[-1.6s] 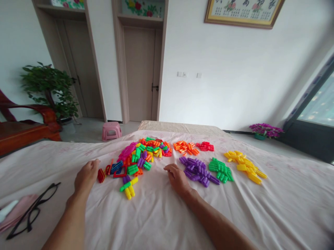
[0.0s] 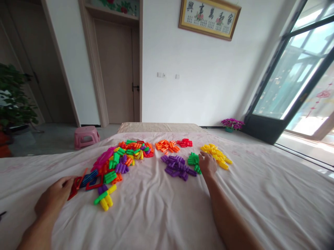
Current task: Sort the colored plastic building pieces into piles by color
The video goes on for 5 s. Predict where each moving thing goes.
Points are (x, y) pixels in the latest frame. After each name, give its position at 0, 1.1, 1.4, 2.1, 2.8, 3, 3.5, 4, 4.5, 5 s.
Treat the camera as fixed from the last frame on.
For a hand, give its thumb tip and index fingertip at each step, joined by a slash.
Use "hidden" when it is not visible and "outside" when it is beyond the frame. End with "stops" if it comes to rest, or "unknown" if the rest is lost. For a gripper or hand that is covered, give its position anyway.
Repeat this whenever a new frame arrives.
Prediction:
single yellow building piece: (112, 190) (112, 190) (112, 190) (112, 190) (112, 190) (112, 190) (112, 190) (117, 180) (123, 176) (153, 150)
long green building piece: (101, 198) (101, 198) (101, 198) (101, 198) (101, 198) (101, 198) (101, 198) (108, 180) (115, 176) hidden
left hand: (73, 177)/(72, 181) (74, 177)/(75, 179) (74, 176)/(75, 178) (74, 176)/(74, 180) (75, 176)/(73, 180) (74, 177)/(74, 180) (75, 176)/(76, 179) (75, 169)/(81, 167) (115, 174)/(116, 175) (87, 169)/(91, 164)
right hand: (201, 154)/(201, 152) (113, 181)/(112, 182) (114, 182)/(110, 177) (153, 159)/(151, 156) (201, 155)/(197, 150) (183, 153)/(178, 150) (121, 190)/(113, 186) (118, 182)/(115, 179) (126, 176)/(121, 173) (155, 152)/(154, 149)

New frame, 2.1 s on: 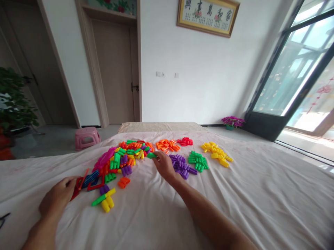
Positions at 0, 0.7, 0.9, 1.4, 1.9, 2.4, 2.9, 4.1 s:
single yellow building piece: (111, 193) (111, 193) (111, 193) (111, 193) (118, 180) (124, 176) (153, 149) hidden
long green building piece: (99, 201) (99, 201) (99, 201) (99, 201) (108, 180) (115, 176) hidden hidden
left hand: (75, 177)/(75, 181) (76, 177)/(75, 181) (75, 178)/(76, 180) (76, 177)/(77, 180) (75, 169)/(82, 168) (116, 174)/(116, 175) (88, 170)/(92, 165) unknown
right hand: (153, 159)/(151, 155) (201, 153)/(197, 148) (183, 152)/(178, 149) (122, 190)/(114, 186) (119, 182)/(116, 179) (127, 176)/(122, 173) (155, 151)/(154, 149) (132, 187)/(126, 179)

